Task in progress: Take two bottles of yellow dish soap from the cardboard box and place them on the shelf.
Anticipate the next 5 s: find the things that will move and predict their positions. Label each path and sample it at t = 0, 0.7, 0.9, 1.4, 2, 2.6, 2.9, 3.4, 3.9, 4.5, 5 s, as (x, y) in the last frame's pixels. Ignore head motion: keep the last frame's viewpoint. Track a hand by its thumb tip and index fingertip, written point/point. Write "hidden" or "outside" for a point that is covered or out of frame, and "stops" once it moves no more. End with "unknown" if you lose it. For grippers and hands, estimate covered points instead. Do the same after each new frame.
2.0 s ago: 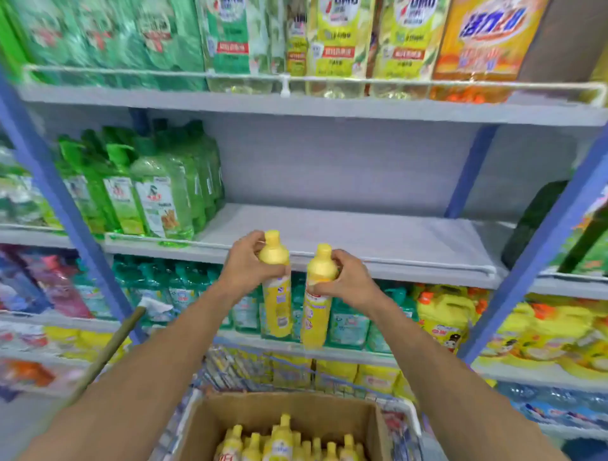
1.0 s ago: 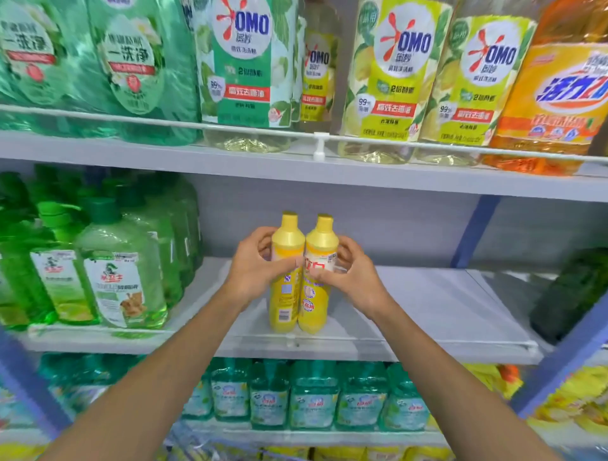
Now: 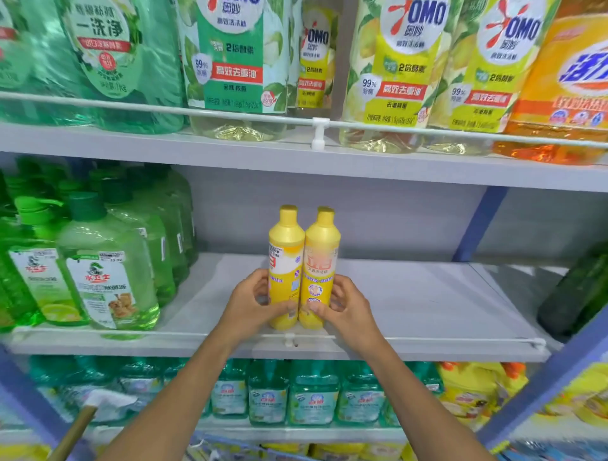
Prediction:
yellow dish soap bottle: (285, 268) (284, 264) (285, 263) (286, 245) (285, 223) (284, 219) stops
yellow dish soap bottle: (319, 269) (318, 266) (317, 265) (315, 246) (311, 225) (310, 222) stops
left hand: (296, 307)/(284, 279) (298, 303)/(277, 277) (292, 306)/(280, 281) (298, 278)/(278, 264) (294, 258)/(281, 245) (292, 257)/(280, 242) (293, 257)/(280, 243) (286, 258)/(268, 242) (290, 297)/(269, 269) outside/(261, 440) outside
right hand: (311, 309)/(323, 283) (313, 304)/(323, 282) (311, 306)/(322, 283) (306, 280)/(317, 264) (301, 262)/(309, 249) (300, 259)/(310, 246) (300, 259)/(309, 247) (308, 260)/(323, 239) (315, 295)/(326, 271) outside/(357, 428) outside

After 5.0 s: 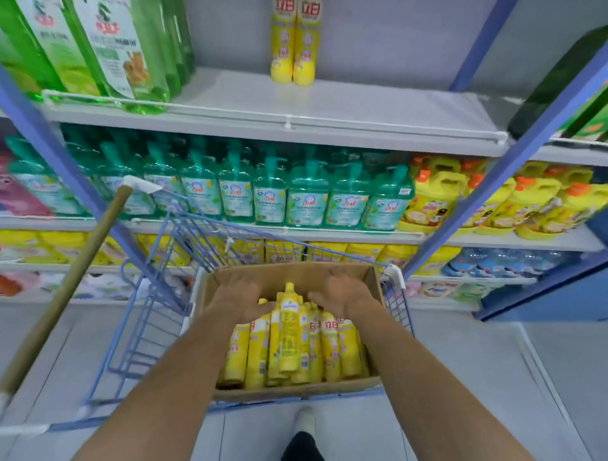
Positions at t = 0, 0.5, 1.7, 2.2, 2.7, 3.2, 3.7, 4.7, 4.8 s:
yellow dish soap bottle: (237, 352) (237, 352) (243, 293) (267, 137) outside (289, 2) (284, 8) stops
yellow dish soap bottle: (290, 329) (290, 329) (286, 302) (303, 165) (335, 13) (321, 30) stops
left hand: (278, 303)/(260, 285) (256, 312)/(242, 302) (255, 299)/(247, 280) (275, 161)/(271, 133) (306, 12)/outside (298, 48)/(286, 18) (297, 59)/(281, 33) (293, 67)/(283, 42) (293, 68)/(283, 42)
right hand: (311, 292)/(328, 277) (287, 304)/(299, 294) (278, 289)/(291, 271) (295, 159)/(306, 133) (321, 6)/outside (306, 27)/outside (321, 20)/(330, 7) (310, 29)/(329, 13) (311, 34)/(327, 19)

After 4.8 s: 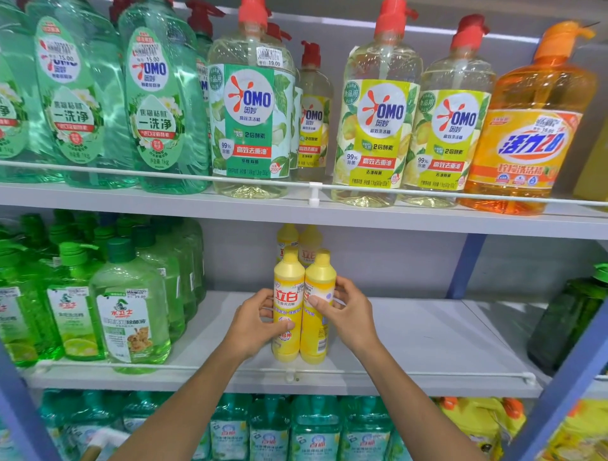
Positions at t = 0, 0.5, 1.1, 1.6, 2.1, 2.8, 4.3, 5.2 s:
yellow dish soap bottle: (288, 305) (287, 301) (286, 285) (285, 274) (285, 269) (286, 267) (288, 241) (288, 241)
yellow dish soap bottle: (317, 308) (316, 303) (312, 289) (310, 277) (309, 271) (309, 270) (311, 241) (311, 241)
left hand: (295, 325)/(285, 298) (295, 329)/(282, 304) (293, 324)/(282, 306) (293, 314)/(281, 298) (293, 309)/(280, 294) (293, 306)/(280, 292) outside/(241, 439) outside
right hand: (311, 299)/(325, 280) (309, 322)/(320, 297) (301, 329)/(313, 309) (301, 312)/(312, 299) (301, 307)/(310, 294) (301, 305)/(311, 293) outside/(312, 428) outside

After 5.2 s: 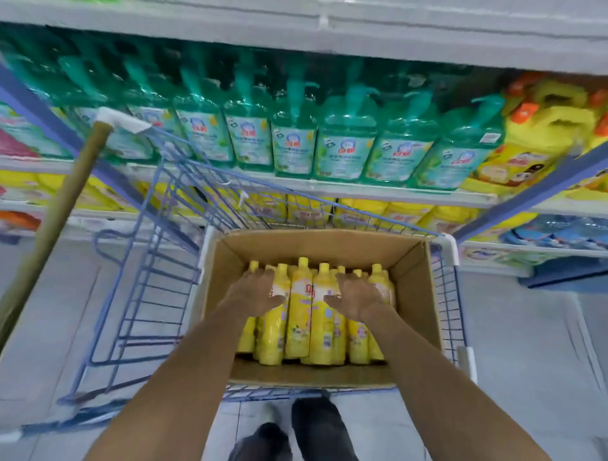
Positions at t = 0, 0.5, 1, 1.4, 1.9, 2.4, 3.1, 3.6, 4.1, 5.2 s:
yellow dish soap bottle: (274, 318) (275, 308) (273, 287) (260, 147) outside outside outside outside outside outside
yellow dish soap bottle: (323, 317) (318, 305) (310, 293) (311, 148) outside outside outside outside outside outside
left hand: (285, 296)/(271, 278) (288, 291)/(278, 278) (293, 285)/(280, 266) (295, 154)/(268, 120) outside outside outside outside outside outside
right hand: (326, 294)/(341, 278) (315, 286)/(330, 277) (306, 289)/(316, 269) (310, 156)/(328, 125) outside outside outside outside outside outside

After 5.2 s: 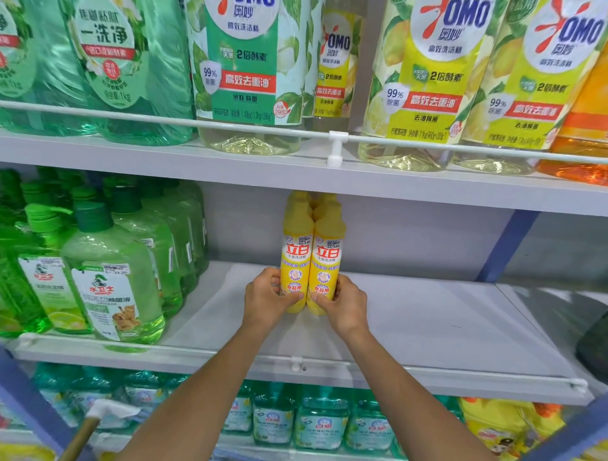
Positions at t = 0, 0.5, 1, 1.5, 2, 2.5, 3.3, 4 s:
left hand: (306, 294)/(289, 276) (306, 289)/(288, 273) (307, 287)/(288, 274) (297, 303)/(272, 275) (279, 427)/(264, 354) outside outside outside
right hand: (308, 294)/(323, 280) (310, 293)/(325, 278) (310, 293)/(325, 278) (320, 297)/(337, 281) (313, 408)/(336, 352) outside outside outside

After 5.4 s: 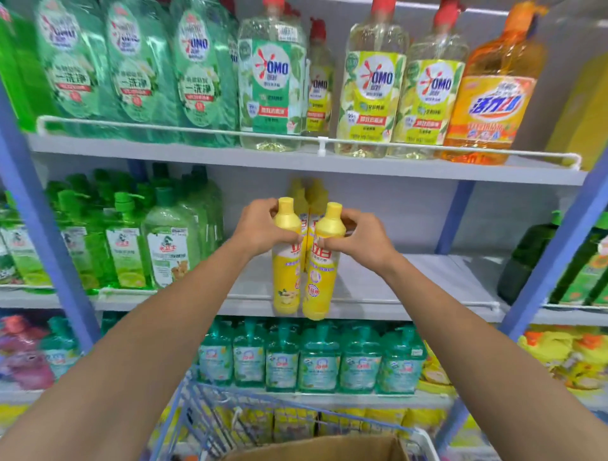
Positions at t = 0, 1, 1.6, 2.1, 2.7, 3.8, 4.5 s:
yellow dish soap bottle: (287, 257) (294, 246) (296, 246) (298, 246) (297, 248) (299, 240) (299, 241)
yellow dish soap bottle: (324, 262) (321, 246) (321, 246) (322, 247) (322, 250) (322, 241) (322, 242)
left hand: (302, 242)/(286, 223) (303, 251)/(288, 239) (307, 250)/(296, 236) (304, 257)/(294, 243) (304, 271)/(290, 257) (309, 260)/(291, 250) (300, 277)/(285, 257)
right hand: (318, 245)/(327, 224) (311, 249)/(325, 237) (316, 251)/(319, 238) (316, 258)/(322, 242) (311, 278)/(324, 266) (312, 267)/(324, 255) (319, 270)/(332, 259)

